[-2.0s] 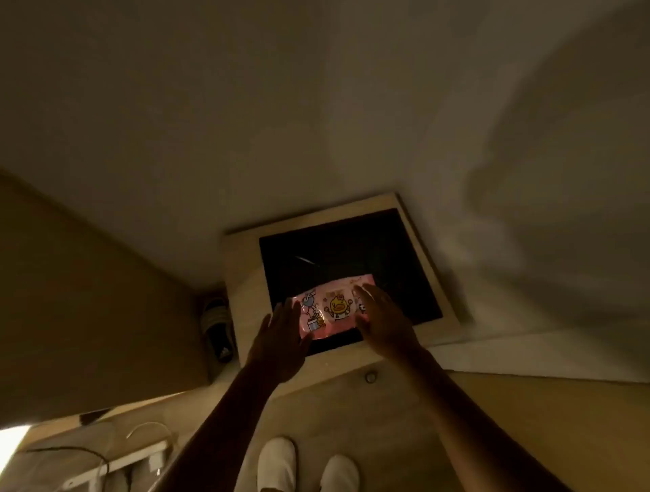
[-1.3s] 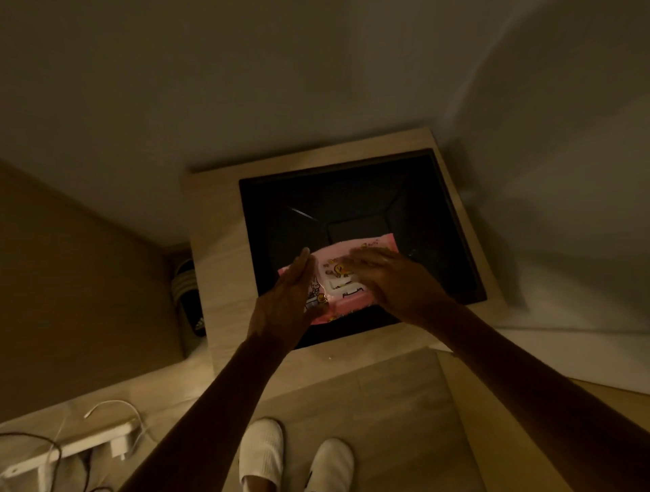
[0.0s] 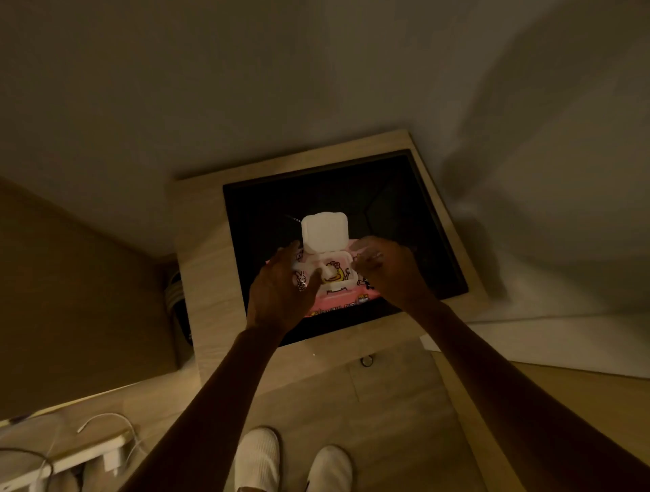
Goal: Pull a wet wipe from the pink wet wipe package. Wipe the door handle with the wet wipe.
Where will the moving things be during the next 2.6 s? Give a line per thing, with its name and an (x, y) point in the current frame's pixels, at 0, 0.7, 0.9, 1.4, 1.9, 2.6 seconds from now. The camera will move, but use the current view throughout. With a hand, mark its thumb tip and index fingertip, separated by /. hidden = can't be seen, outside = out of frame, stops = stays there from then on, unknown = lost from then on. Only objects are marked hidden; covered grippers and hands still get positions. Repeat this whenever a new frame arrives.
pink wet wipe package: (329, 279) (326, 279) (326, 277) (336, 278) (345, 290) hidden
white wet wipe: (332, 269) (327, 266) (328, 261) (347, 240) (397, 240) hidden
left hand: (321, 271)/(297, 240) (320, 280)/(306, 239) (323, 281)/(308, 240) (330, 282)/(303, 230) (361, 259)/(353, 245) unknown
right hand: (355, 257)/(354, 252) (338, 257)/(337, 256) (345, 250)/(343, 248) (380, 211)/(372, 205) (445, 210)/(438, 200) unknown

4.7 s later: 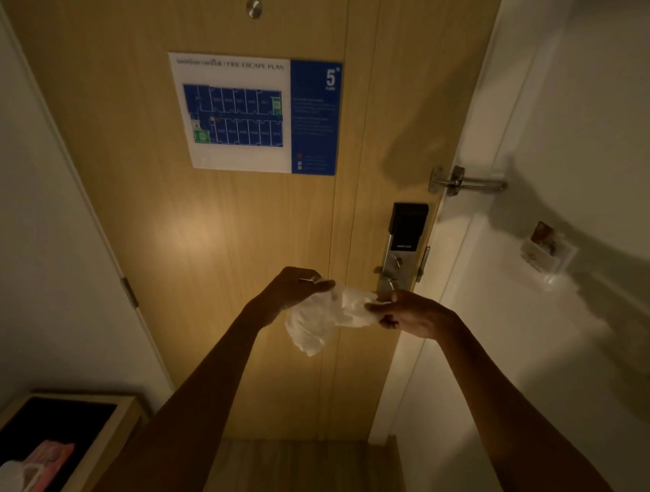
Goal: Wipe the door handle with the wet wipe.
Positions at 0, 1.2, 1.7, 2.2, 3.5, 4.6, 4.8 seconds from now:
white wet wipe: (327, 314) (319, 290) (335, 289) (360, 291) (388, 313) (385, 351) (386, 363)
left hand: (335, 281)/(329, 290) (315, 265)/(315, 265) (327, 265)/(330, 266) (341, 272)/(337, 271) (373, 300)/(371, 297) (365, 328)/(363, 331) (371, 339)/(365, 342)
right hand: (366, 309)/(361, 308) (348, 290)/(346, 288) (351, 289)/(357, 283) (388, 275)/(393, 262) (407, 300)/(408, 301) (403, 339)/(405, 339) (397, 344)/(405, 348)

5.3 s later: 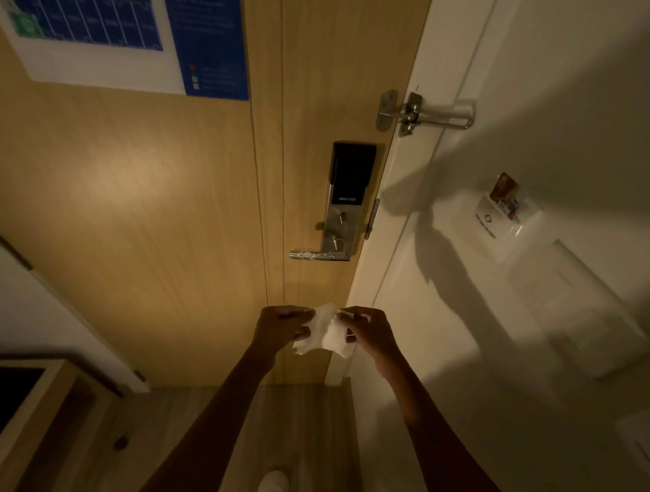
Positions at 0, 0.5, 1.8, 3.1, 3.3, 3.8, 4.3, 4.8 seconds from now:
white wet wipe: (325, 331) (322, 325) (354, 282) (333, 266) (321, 265) (326, 265) (321, 265) (314, 265)
left hand: (314, 315)/(313, 310) (311, 309)/(322, 310) (284, 267)/(286, 266) (286, 257)/(286, 255) (285, 256)/(284, 254) (287, 255)/(285, 253) (287, 255)/(285, 254) (282, 245)/(288, 254)
right hand: (338, 315)/(340, 313) (329, 315)/(326, 307) (355, 271)/(359, 272) (329, 264)/(328, 248) (320, 266)/(320, 248) (325, 267)/(329, 250) (319, 267)/(322, 250) (310, 265)/(311, 252)

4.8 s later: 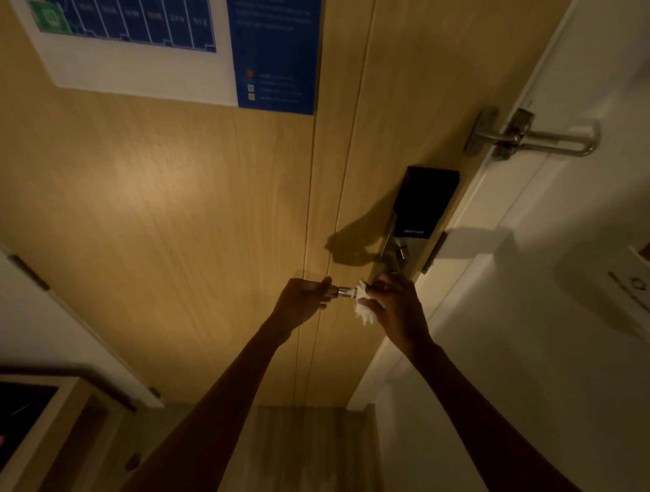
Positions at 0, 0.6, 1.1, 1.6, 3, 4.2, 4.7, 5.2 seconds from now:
white wet wipe: (365, 303) (346, 302) (351, 302) (349, 297) (349, 303) (383, 299) (402, 295) (392, 298)
left hand: (330, 281)/(336, 290) (295, 262)/(339, 291) (304, 265)/(342, 292) (309, 264)/(337, 289) (305, 256)/(340, 290) (317, 264)/(338, 290) stops
right hand: (360, 303)/(361, 287) (344, 302)/(346, 281) (349, 302)/(356, 285) (350, 301)/(353, 285) (343, 298)/(346, 287) (384, 304)/(384, 286) (408, 287)/(406, 284) (396, 306)/(396, 289)

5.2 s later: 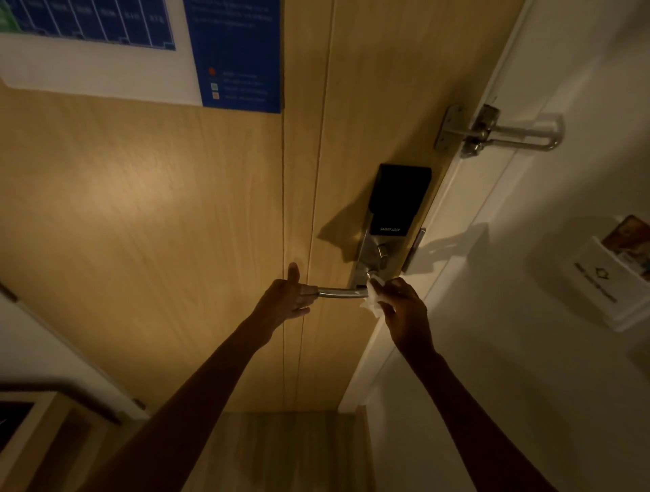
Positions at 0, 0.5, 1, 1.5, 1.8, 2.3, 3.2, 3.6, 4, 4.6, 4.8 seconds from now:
white wet wipe: (373, 297) (355, 299) (369, 300) (372, 288) (359, 292) (345, 292) (325, 293) (326, 293) (346, 296) (374, 309) (365, 306)
right hand: (377, 304)/(376, 287) (350, 308)/(350, 283) (365, 302)/(364, 285) (374, 303)/(370, 284) (357, 300)/(358, 284) (345, 301)/(346, 286) (321, 295)/(324, 289) (326, 299)/(326, 291) (346, 299)/(344, 293) (374, 294)/(375, 284) (366, 293)/(370, 280)

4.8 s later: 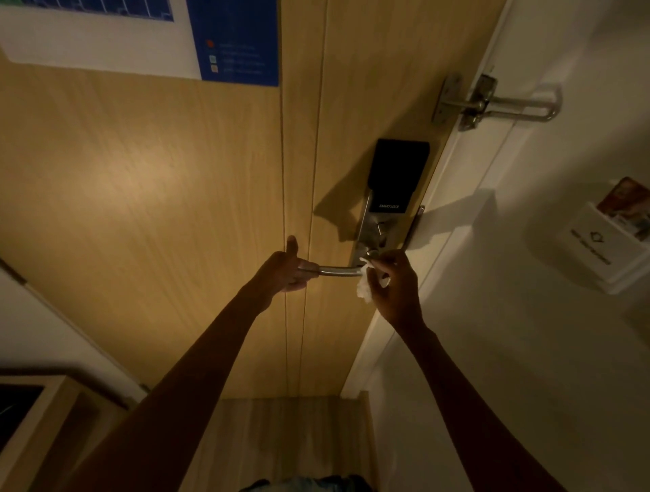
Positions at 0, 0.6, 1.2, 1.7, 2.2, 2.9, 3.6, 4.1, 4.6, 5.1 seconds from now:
white wet wipe: (366, 283) (362, 276) (348, 280) (386, 266) (355, 269) (354, 273) (344, 291) (354, 283) (389, 278) (353, 277)
left hand: (293, 237)/(319, 269) (294, 238)/(319, 268) (299, 238)/(320, 268) (300, 239)/(319, 268) (298, 240)/(318, 269) (300, 239)/(318, 268) (303, 237)/(321, 268) stops
right hand: (367, 270)/(370, 258) (363, 277)/(365, 262) (351, 280)/(354, 264) (395, 260)/(400, 256) (353, 273)/(354, 261) (351, 285)/(354, 267) (348, 289)/(348, 286) (363, 287)/(357, 287) (406, 281)/(399, 282) (352, 282)/(353, 266)

